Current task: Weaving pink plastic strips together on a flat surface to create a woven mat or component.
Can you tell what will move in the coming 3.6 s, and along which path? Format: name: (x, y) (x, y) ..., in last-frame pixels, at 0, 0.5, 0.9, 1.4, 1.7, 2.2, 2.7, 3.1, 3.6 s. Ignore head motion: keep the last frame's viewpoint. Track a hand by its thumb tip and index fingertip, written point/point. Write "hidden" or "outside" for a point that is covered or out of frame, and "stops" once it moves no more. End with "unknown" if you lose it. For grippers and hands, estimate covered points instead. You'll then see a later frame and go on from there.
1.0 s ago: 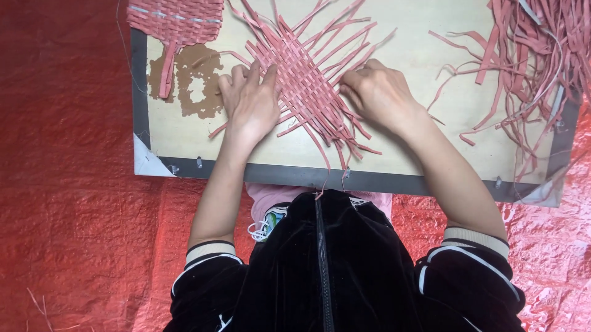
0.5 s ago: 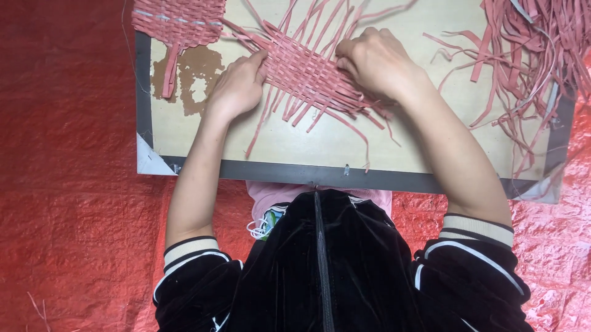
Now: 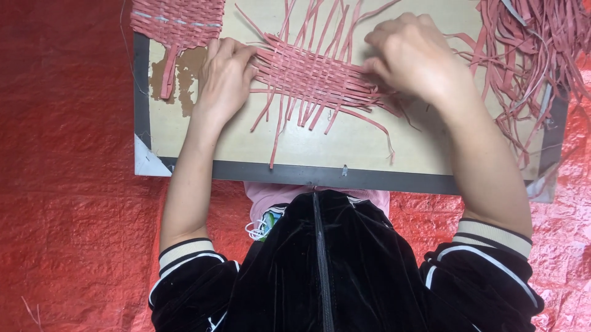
left hand: (248, 66)/(253, 49) (263, 80)/(262, 67) (266, 86)/(264, 72) (271, 95)/(270, 72) (272, 97)/(270, 74) (271, 99)/(269, 76) (273, 100)/(269, 79) (272, 100)/(271, 80) (277, 96)/(272, 76)
right hand: (372, 62)/(377, 45) (367, 77)/(368, 61) (368, 75)/(363, 49) (351, 92)/(353, 70) (349, 94)/(349, 74) (353, 95)/(355, 77) (349, 99)/(350, 75) (346, 100)/(345, 75) (354, 102)/(348, 75)

